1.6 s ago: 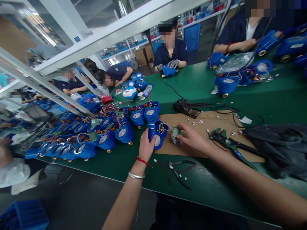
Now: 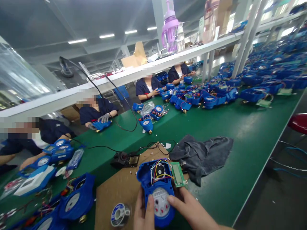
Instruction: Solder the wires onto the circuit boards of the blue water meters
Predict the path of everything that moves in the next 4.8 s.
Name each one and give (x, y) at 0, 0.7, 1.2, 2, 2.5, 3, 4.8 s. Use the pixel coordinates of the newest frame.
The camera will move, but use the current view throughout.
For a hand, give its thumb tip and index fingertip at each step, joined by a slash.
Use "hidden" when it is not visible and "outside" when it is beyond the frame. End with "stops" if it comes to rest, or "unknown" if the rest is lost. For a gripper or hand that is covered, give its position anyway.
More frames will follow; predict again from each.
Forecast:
blue water meter with wired circuit board: (157, 190) (125, 219) outside outside outside outside outside
left hand: (153, 194)/(147, 183) outside/(97, 224) outside outside outside outside outside
right hand: (169, 196)/(161, 183) (141, 213)/(139, 198) (116, 220)/(113, 213) (120, 223)/(116, 216) (123, 223)/(117, 211) outside/(118, 227) outside

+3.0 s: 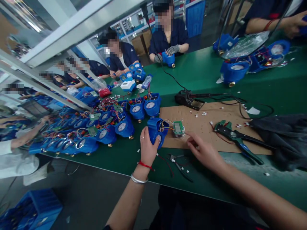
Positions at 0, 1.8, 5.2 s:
left hand: (158, 136)/(148, 126) (162, 148)/(168, 146) unknown
right hand: (190, 145)/(185, 133) (179, 169)/(169, 163) unknown

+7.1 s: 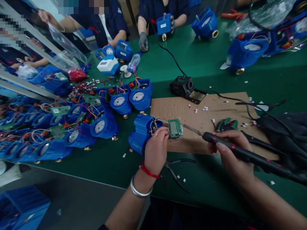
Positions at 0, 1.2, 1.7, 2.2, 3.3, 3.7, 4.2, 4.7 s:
black and red soldering iron: (237, 151) (226, 160) (229, 158) (229, 158) (229, 158) (227, 158) stops
right hand: (215, 145)/(218, 138) (199, 153)/(199, 148) (206, 153)/(207, 146) (206, 153)/(207, 146) (205, 153)/(207, 146) (203, 154)/(204, 147) (203, 155)/(204, 148) (202, 154)/(204, 149)

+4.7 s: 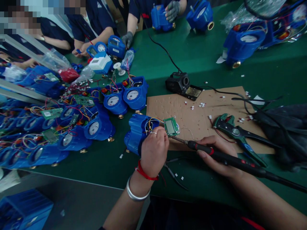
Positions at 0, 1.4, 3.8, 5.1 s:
blue water meter with wired circuit board: (139, 133) (139, 133) hidden outside
black and red soldering iron: (223, 157) (239, 144) hidden hidden
right hand: (199, 153)/(200, 148) (218, 137)/(221, 129) unknown

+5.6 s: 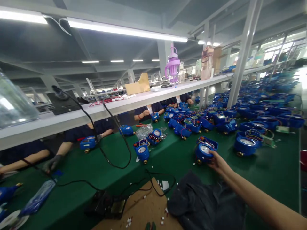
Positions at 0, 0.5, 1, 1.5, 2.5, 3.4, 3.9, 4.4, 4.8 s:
blue water meter with wired circuit board: (205, 151) outside hidden hidden hidden outside outside outside outside
right hand: (208, 152)/(208, 152) outside unknown

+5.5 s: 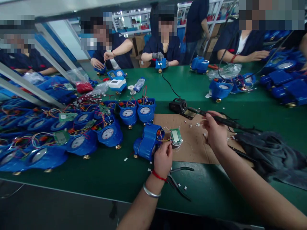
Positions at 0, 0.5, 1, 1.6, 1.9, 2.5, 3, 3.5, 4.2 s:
black and red soldering iron: (216, 119) (214, 163) (211, 167) (210, 172) (210, 172) (212, 170) (211, 169) (211, 168) (221, 162)
left hand: (170, 147)/(173, 144) (171, 148)/(171, 147) (171, 147)/(171, 146) (171, 147)/(171, 146) (171, 147)/(171, 147) (170, 146)/(171, 145) (170, 146)/(171, 145) (169, 146)/(171, 145) (187, 162)/(188, 159)
right hand: (207, 115)/(208, 113) (199, 158)/(201, 154) (196, 163)/(196, 158) (194, 165)/(192, 159) (194, 165)/(191, 159) (197, 164)/(196, 158) (196, 164)/(194, 158) (196, 164)/(194, 158) (207, 155)/(209, 148)

